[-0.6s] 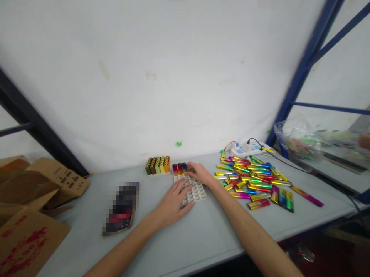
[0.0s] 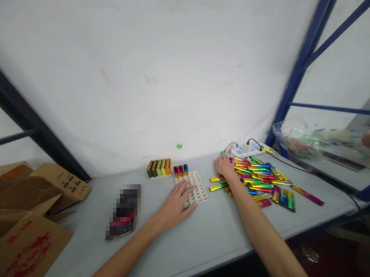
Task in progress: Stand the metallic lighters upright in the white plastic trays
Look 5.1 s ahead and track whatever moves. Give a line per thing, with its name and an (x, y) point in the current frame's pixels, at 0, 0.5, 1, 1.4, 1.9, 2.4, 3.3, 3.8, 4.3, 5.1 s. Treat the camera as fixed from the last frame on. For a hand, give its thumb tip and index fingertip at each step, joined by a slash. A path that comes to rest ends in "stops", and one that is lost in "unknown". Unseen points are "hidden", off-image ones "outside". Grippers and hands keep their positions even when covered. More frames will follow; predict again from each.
green and gold lighter: (223, 155) (210, 161) (193, 165) (192, 166) (194, 166) (193, 166) (190, 169) stops
right hand: (216, 160)/(218, 159) (215, 161)/(211, 158) (191, 168)/(190, 164) (190, 169)/(189, 166) (188, 168)/(194, 167) (187, 167)/(191, 166) (185, 173)/(191, 172) (185, 175)/(191, 172) (198, 165)/(203, 166) (202, 157)/(204, 163)

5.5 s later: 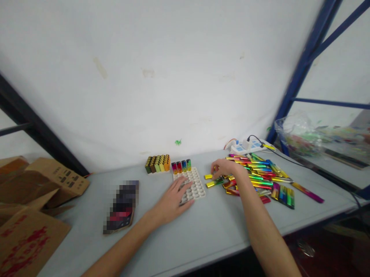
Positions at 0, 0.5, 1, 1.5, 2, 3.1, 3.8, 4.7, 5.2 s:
gold gradient lighter: (209, 176) (197, 164) stops
green and gold lighter: (213, 183) (213, 183) (213, 183) (213, 183) (213, 183) (204, 168) (186, 163) (180, 174) (179, 176)
left hand: (192, 201)/(194, 184) (191, 201)/(194, 185) (189, 203)/(194, 187) (189, 204)/(194, 187) (190, 204)/(194, 187) (192, 200)/(191, 181) (198, 206)/(197, 185) stops
right hand: (215, 179)/(213, 175) (197, 167)/(197, 163) (195, 169)/(194, 166) (195, 163)/(197, 165) (194, 166)/(195, 167) (201, 169)/(202, 166) (186, 165)/(181, 162) (182, 174)/(178, 166) (181, 173)/(176, 169)

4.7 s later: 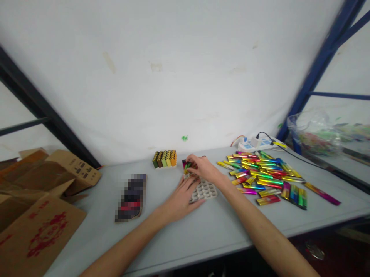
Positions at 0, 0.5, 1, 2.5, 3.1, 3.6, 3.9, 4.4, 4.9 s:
rainbow metallic lighter: hidden hidden hidden (209, 158) (206, 151) (207, 150) (202, 153) (193, 166) (190, 168)
left hand: (204, 201)/(204, 180) (202, 201)/(206, 180) (203, 200)/(204, 180) (201, 196)/(200, 178) (202, 198)/(203, 183) (200, 195)/(200, 184) (200, 195)/(199, 185) (201, 202)/(201, 190) (202, 202)/(202, 190)
right hand: (188, 169)/(184, 161) (187, 168)/(182, 164) (186, 167)/(182, 162) (210, 159)/(205, 156) (202, 150)/(205, 146) (203, 149)/(205, 145) (198, 153)/(199, 149) (192, 166)/(190, 160) (188, 167)/(186, 163)

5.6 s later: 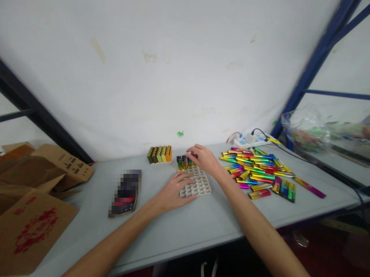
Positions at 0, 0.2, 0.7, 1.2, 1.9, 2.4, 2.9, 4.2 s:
magenta and gold lighter: hidden hidden hidden (212, 156) (209, 146) (199, 145) (195, 153) (190, 161)
right hand: (188, 154)/(187, 153) (206, 146)/(206, 146) (214, 156)/(218, 152) (208, 155)/(211, 153) (207, 144)/(207, 146) (197, 145)/(200, 137) (192, 149)/(191, 148) (188, 159)/(189, 156)

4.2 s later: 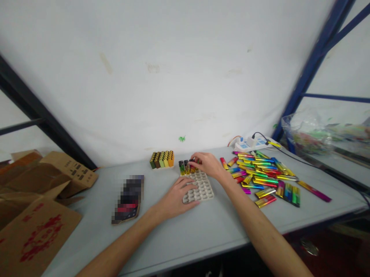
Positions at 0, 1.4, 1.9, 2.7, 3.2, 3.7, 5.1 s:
blue and gold lighter: (214, 168) (214, 168) (213, 170) (204, 152) (201, 162) (197, 165) (197, 165)
green and gold lighter: (214, 173) (214, 173) (214, 173) (214, 173) (214, 173) (214, 173) (210, 160)
right hand: (190, 164)/(191, 161) (204, 149)/(206, 152) (217, 173)/(217, 169) (205, 152)/(205, 149) (201, 162)/(200, 156) (198, 166)/(196, 165) (213, 165)/(213, 164)

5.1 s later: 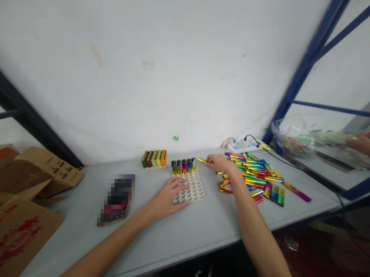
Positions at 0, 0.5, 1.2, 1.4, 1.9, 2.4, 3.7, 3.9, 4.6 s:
green and gold lighter: (203, 161) (206, 156) (195, 165) (196, 165) (195, 165) (194, 165) hidden hidden hidden
red and gold lighter: hidden hidden hidden hidden hidden (217, 161) (192, 161) (183, 168) (176, 172)
right hand: (206, 165)/(206, 165) (204, 156)/(204, 153) (197, 163)/(196, 160) (197, 162)/(196, 160) (197, 164)/(194, 163) (216, 162)/(215, 160) (187, 164)/(190, 160) (175, 169)/(182, 165) (167, 171)/(177, 167)

